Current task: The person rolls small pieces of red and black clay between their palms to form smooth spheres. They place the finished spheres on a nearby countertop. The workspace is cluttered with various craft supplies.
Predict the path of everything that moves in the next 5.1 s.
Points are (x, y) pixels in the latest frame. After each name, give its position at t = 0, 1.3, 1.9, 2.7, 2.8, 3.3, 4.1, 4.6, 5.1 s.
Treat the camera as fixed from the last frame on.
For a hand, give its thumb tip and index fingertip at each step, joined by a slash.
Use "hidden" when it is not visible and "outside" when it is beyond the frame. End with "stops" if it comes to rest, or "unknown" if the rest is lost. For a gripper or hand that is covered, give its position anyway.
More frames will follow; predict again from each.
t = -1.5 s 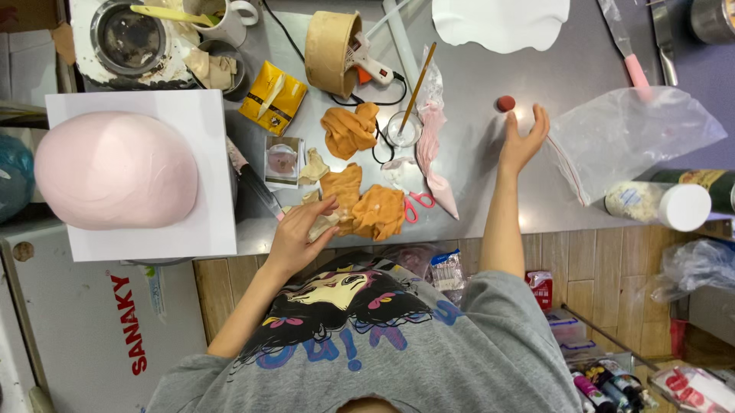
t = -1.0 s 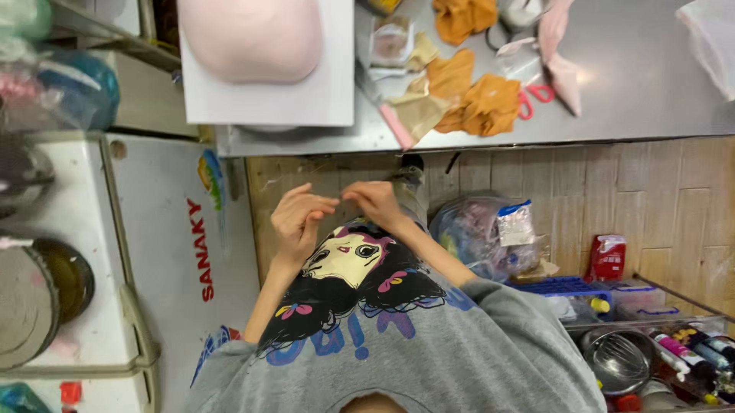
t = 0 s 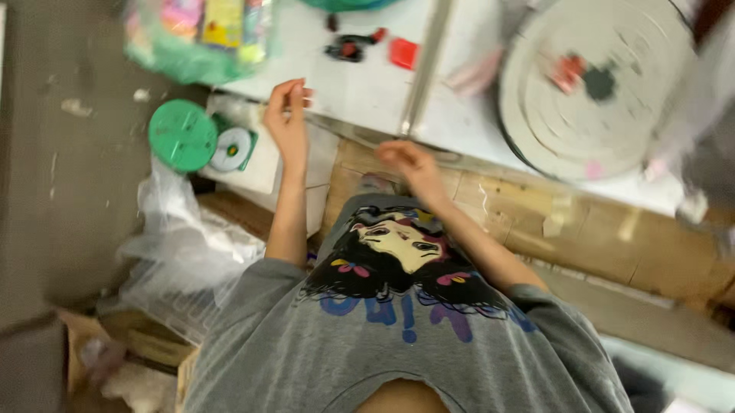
small black clay ball: hidden hidden (413, 96) hidden hidden hidden hidden hidden outside
left hand: (297, 92)/(300, 84) (323, 24)/(326, 25) (380, 99)/(401, 65) (425, 361)/(494, 361) (412, 388)/(478, 395) outside outside outside outside
right hand: (386, 160)/(380, 152) (353, 63)/(357, 35) (500, 91)/(492, 25) (534, 407)/(581, 352) outside/(586, 411) outside outside outside outside

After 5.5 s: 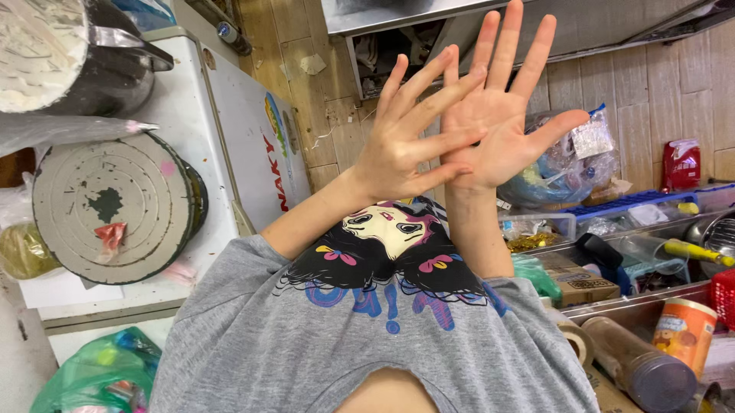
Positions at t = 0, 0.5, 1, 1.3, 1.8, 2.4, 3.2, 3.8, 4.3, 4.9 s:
small black clay ball: (475, 145) (487, 135) (497, 127) (504, 128) (501, 130) (498, 132) (501, 124) (492, 124) (476, 134) (472, 136)
left hand: (464, 175)/(474, 138) (489, 181)/(499, 114) (488, 155)/(493, 115) (501, 184)/(502, 118) (556, 156)/(598, 44) (492, 154)/(501, 119) (492, 149)/(506, 110) (491, 143)/(493, 110) (475, 149)/(482, 128) (478, 159)/(464, 123)
right hand: (595, 117)/(551, 20) (612, 85)/outside (625, 83)/outside (628, 87)/outside (565, 76)/(495, 5) (611, 75)/outside (615, 68)/outside (602, 66)/outside (571, 66)/(495, 7) (561, 66)/(483, 14)

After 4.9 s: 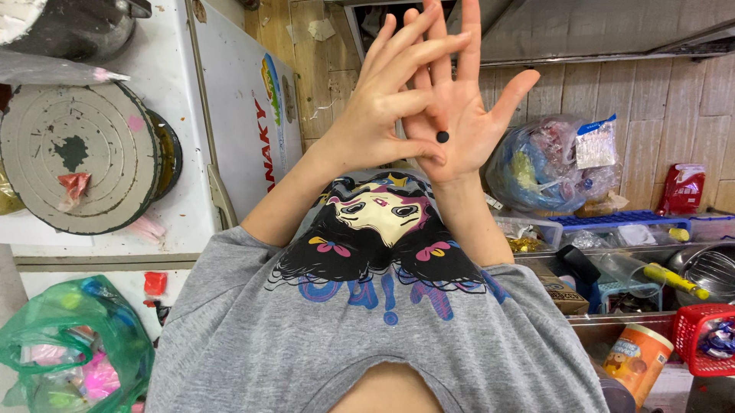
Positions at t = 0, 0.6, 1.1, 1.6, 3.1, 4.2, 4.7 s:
small black clay ball: (442, 137) (460, 135) (468, 142) (466, 127) (471, 125) stops
left hand: (441, 163)/(432, 122) (450, 164)/(457, 131) (455, 160)/(465, 134) (450, 182)/(471, 125) (453, 187)/(473, 123) (450, 194)/(479, 127) (445, 195)/(474, 123)
right hand: (542, 75)/(471, 3) (583, 93)/(532, 1) (583, 96)/(535, 5) (585, 90)/(536, 1) (597, 103)/(551, 0) (599, 94)/outside (594, 92)/outside

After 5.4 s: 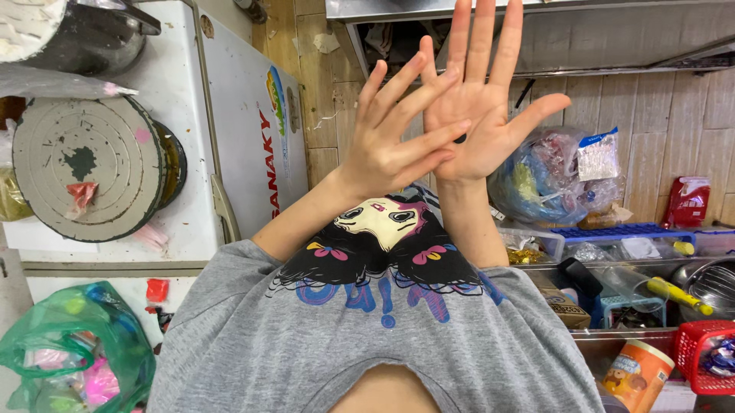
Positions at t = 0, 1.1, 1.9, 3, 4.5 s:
small black clay ball: (459, 138) (461, 140) (411, 67) outside outside
left hand: (455, 152)/(466, 125) (461, 154)/(462, 130) (412, 74)/(415, 59) outside outside
right hand: (572, 102)/(514, 5) (584, 99)/(531, 4) (415, 70)/(421, 48) (425, 2)/outside outside

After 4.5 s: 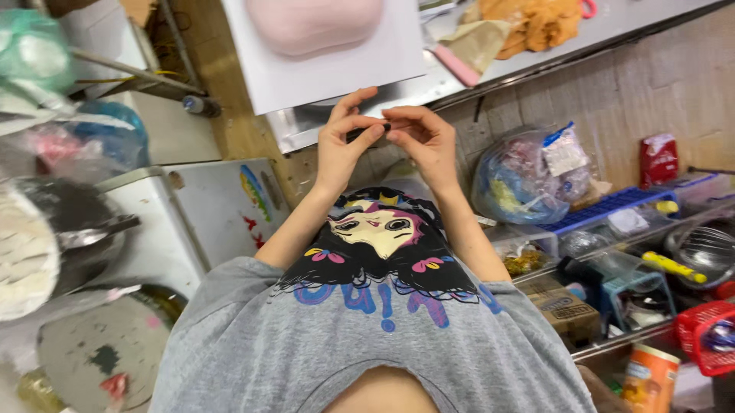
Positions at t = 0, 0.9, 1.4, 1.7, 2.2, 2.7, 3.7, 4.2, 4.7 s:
small black clay ball: (386, 127) (547, 44) outside outside outside outside outside outside outside
left hand: (380, 131)/(382, 123) (454, 74)/(468, 77) (528, 3)/(537, 8) outside outside outside outside outside outside
right hand: (391, 134)/(391, 114) (553, 43)/(555, 31) outside outside outside outside outside outside outside

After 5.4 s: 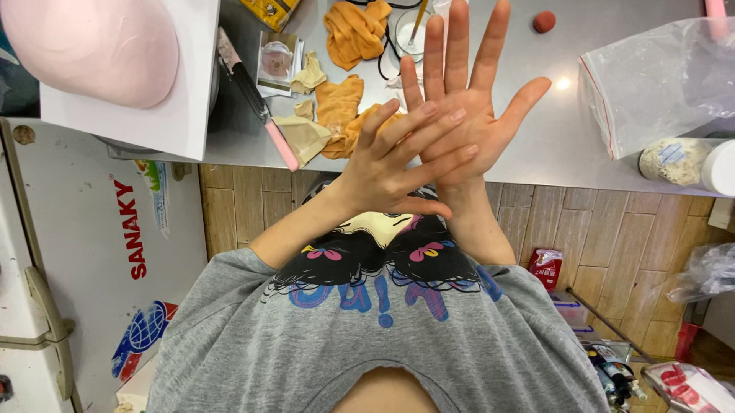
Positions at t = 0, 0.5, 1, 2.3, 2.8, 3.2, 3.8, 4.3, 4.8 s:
small black clay ball: (435, 137) (472, 147) (486, 141) hidden (516, 94) (516, 94) (516, 94) hidden hidden
clear zip bag with red seal: (657, 83) (657, 83) (657, 83) (657, 83) (657, 83) (658, 96) (653, 96) (575, 186) (543, 167)
left hand: (450, 215)/(469, 150) (468, 164)/(478, 129) (489, 166)/(491, 133) (519, 89)/(520, 82) (523, 71)/(523, 70) (504, 103)/(506, 102) (541, 119)/(555, 116) (566, 202)/(578, 184) (607, 171)/(619, 156)
right hand: (557, 78)/(502, 10) (572, 77)/outside (586, 92)/(528, 3) (587, 208)/(582, 177) (561, 200)/(556, 183) (588, 126)/(606, 113) (576, 128)/(580, 125) (663, 241)/outside (652, 165)/(595, 170)

